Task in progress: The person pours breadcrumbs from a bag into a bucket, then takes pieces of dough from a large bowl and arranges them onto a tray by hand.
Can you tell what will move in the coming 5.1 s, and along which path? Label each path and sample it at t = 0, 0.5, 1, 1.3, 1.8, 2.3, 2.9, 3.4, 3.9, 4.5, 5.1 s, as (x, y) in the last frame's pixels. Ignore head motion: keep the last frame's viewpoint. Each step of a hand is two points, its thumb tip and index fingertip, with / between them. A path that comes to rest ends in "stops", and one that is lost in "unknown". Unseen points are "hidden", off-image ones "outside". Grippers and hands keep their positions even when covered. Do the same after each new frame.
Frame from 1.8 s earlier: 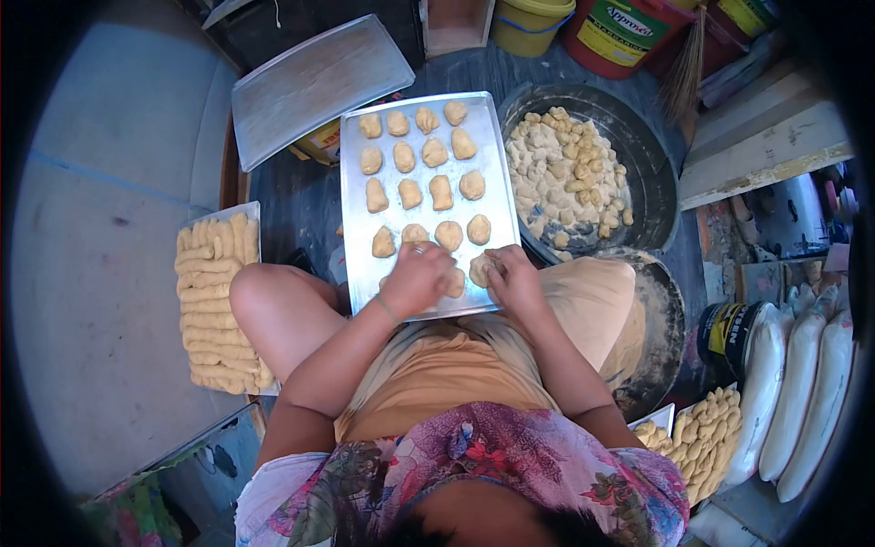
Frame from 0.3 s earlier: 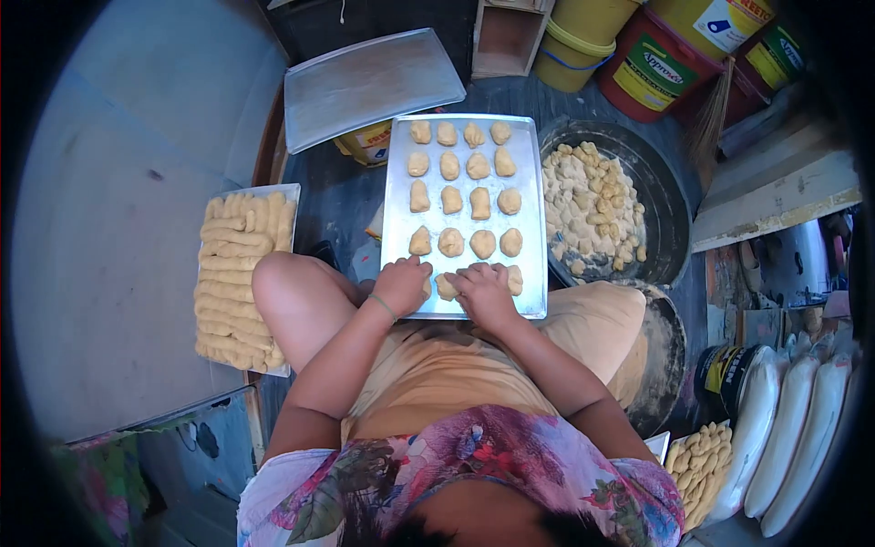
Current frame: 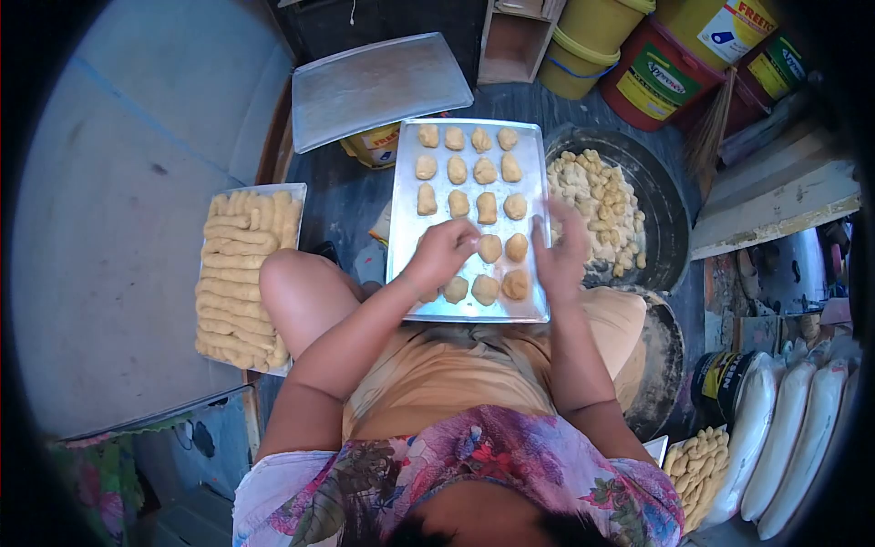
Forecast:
empty metal baking tray: (380, 88) (380, 88) (379, 87) (381, 91) (361, 61) (388, 117) (488, 225) (475, 222) stops
left hand: (479, 245)/(478, 236) (540, 79)/(536, 76) (303, 142)/(308, 151) (304, 139)/(313, 144) (258, 91)/(259, 92) (187, 77)/(205, 66) (399, 157)/(412, 169) (394, 227)/(390, 225) (396, 225)/(391, 220) (345, 544)/outside (380, 543)/outside
right hand: (530, 230)/(542, 206) (602, 251)/(622, 239) (573, 241)/(587, 225) (573, 243)/(586, 225) (580, 241)/(594, 225) (654, 180)/(668, 161) (578, 236)/(564, 233) (549, 230)/(555, 219) (546, 235)/(555, 225) (547, 238)/(547, 229) (545, 238)/(547, 231)

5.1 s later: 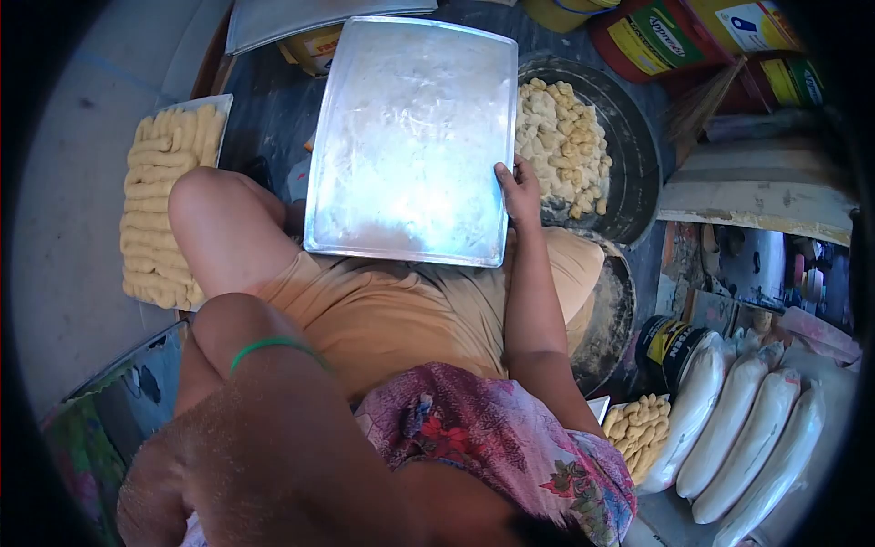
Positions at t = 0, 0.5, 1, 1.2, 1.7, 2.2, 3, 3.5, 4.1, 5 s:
empty metal baking tray: (414, 139) (415, 141) (425, 140) (424, 138) (423, 136) (426, 133) (421, 123) (448, 113) (474, 98) (478, 91)
right hand: (498, 164)/(502, 156) (496, 166)/(502, 157) (498, 166)/(505, 159) (493, 167)/(502, 160) (494, 165)/(503, 157) (500, 162)/(521, 149) (431, 107)/(458, 79) (532, 144)/(536, 144) (517, 120)/(523, 115) (492, 145)/(507, 131)

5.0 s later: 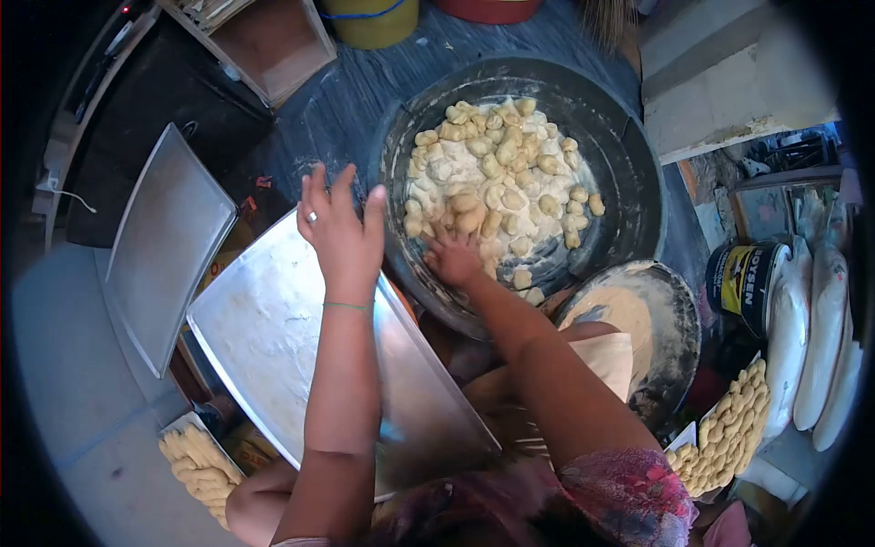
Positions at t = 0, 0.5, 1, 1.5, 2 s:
left hand: (382, 195)/(351, 175) (391, 197)/(364, 178) (394, 201)/(368, 184) stops
right hand: (432, 258)/(436, 224) (418, 237)/(431, 207) (427, 252)/(430, 226) (443, 226)/(448, 188) (415, 212)/(428, 177)

